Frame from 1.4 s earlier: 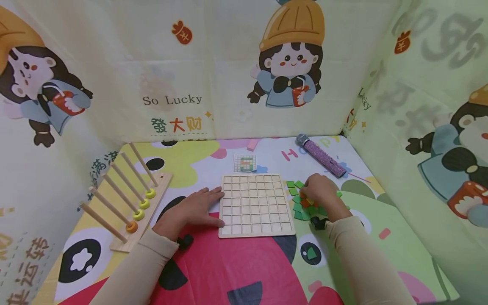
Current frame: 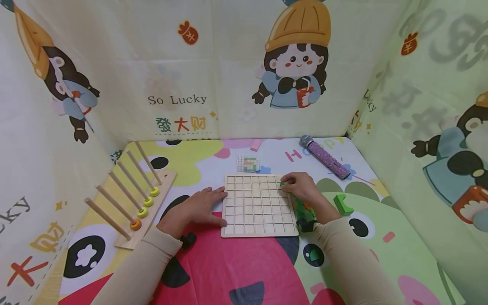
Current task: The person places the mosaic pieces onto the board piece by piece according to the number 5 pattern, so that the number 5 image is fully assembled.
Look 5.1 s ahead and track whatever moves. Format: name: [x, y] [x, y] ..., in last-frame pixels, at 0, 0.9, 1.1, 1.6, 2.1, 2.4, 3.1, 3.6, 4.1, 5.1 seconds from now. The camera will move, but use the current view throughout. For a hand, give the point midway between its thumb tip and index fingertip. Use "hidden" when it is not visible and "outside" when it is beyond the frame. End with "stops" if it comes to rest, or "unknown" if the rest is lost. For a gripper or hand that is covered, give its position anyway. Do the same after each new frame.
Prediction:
green rounded mosaic tile: [283, 184] [256, 185] [252, 183] [247, 185] stops
right hand: [282, 185] [257, 183] [254, 183] [248, 184] [247, 184] [247, 185] [255, 186] [282, 187] [301, 192] [309, 199]

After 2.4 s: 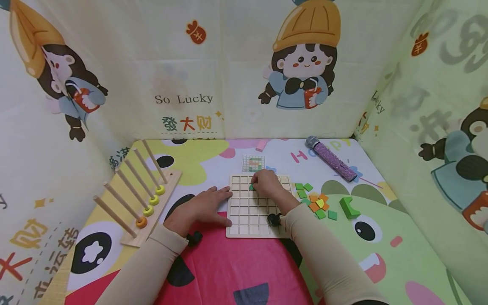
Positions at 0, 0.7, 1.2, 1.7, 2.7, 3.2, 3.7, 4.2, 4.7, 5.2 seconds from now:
orange square mosaic tile: [313, 198] [313, 198] hidden hidden [314, 200] [315, 200] [306, 195] [291, 193] [269, 193] [257, 194]
right hand: [252, 186] [261, 187] [287, 189] [307, 194] [315, 201] [316, 201] [307, 196] [292, 193] [269, 194] [257, 194]

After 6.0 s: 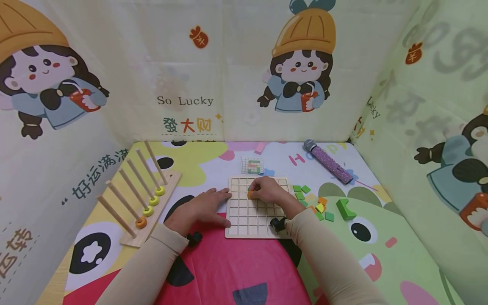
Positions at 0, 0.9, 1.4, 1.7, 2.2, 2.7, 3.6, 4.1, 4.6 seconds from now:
orange square mosaic tile: [323, 201] [323, 201] [323, 201] hidden hidden hidden [321, 198] [314, 196] [292, 197]
right hand: [250, 195] [252, 195] [271, 194] [284, 195] [300, 196] [316, 196] [322, 203] [312, 197] [292, 198]

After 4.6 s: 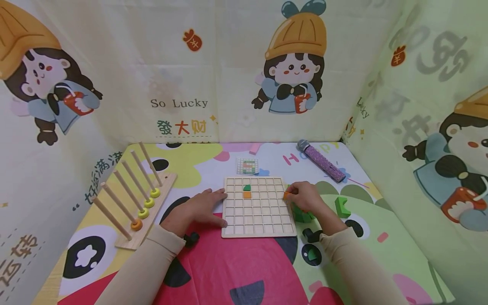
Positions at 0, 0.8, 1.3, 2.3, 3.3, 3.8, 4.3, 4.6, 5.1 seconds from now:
orange square mosaic tile: [287, 196] [257, 197] [248, 199] [247, 202] stops
right hand: [287, 197] [257, 198] [248, 201] [246, 203] [269, 203] [289, 201] [301, 204] [305, 208] [306, 211]

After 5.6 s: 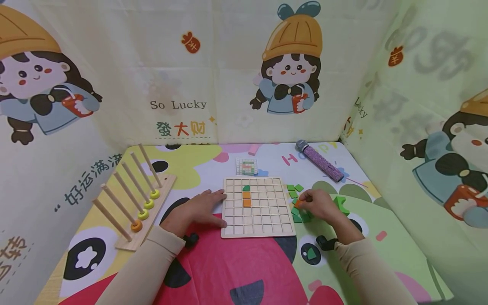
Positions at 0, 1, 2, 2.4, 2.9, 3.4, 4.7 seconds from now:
orange square mosaic tile: [298, 204] [264, 201] [255, 202] stops
right hand: [300, 206] [265, 201] [255, 203] [254, 204] [258, 202] [275, 202] [320, 209]

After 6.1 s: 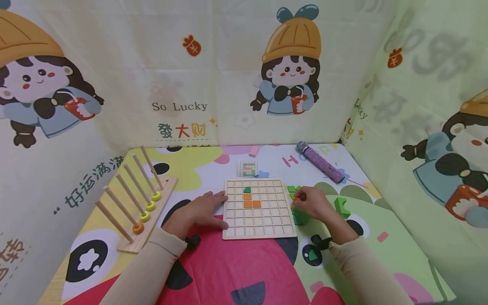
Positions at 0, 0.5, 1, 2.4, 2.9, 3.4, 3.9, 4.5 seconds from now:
orange square mosaic tile: [297, 201] [285, 200] [269, 201] [264, 203] stops
right hand: [295, 203] [284, 201] [269, 201] [263, 201] [276, 195] [293, 190] [300, 190] [300, 191]

